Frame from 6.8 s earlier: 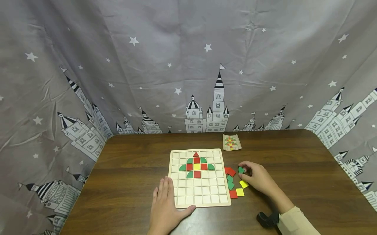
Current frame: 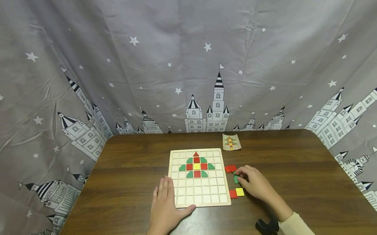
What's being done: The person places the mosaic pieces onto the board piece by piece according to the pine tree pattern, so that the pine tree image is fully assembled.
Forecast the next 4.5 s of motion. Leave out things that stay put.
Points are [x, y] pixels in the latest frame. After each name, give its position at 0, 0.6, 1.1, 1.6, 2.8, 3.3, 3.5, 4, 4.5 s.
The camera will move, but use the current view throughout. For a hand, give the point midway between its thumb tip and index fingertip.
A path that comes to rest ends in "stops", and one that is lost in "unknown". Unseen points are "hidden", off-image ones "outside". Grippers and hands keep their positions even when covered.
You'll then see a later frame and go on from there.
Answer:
green quarter-circle tile: [236, 180] [235, 178] [234, 178] [234, 179] [200, 178] [183, 185] stops
right hand: [228, 177] [226, 179] [225, 180] [225, 180] [193, 180] [176, 185] stops

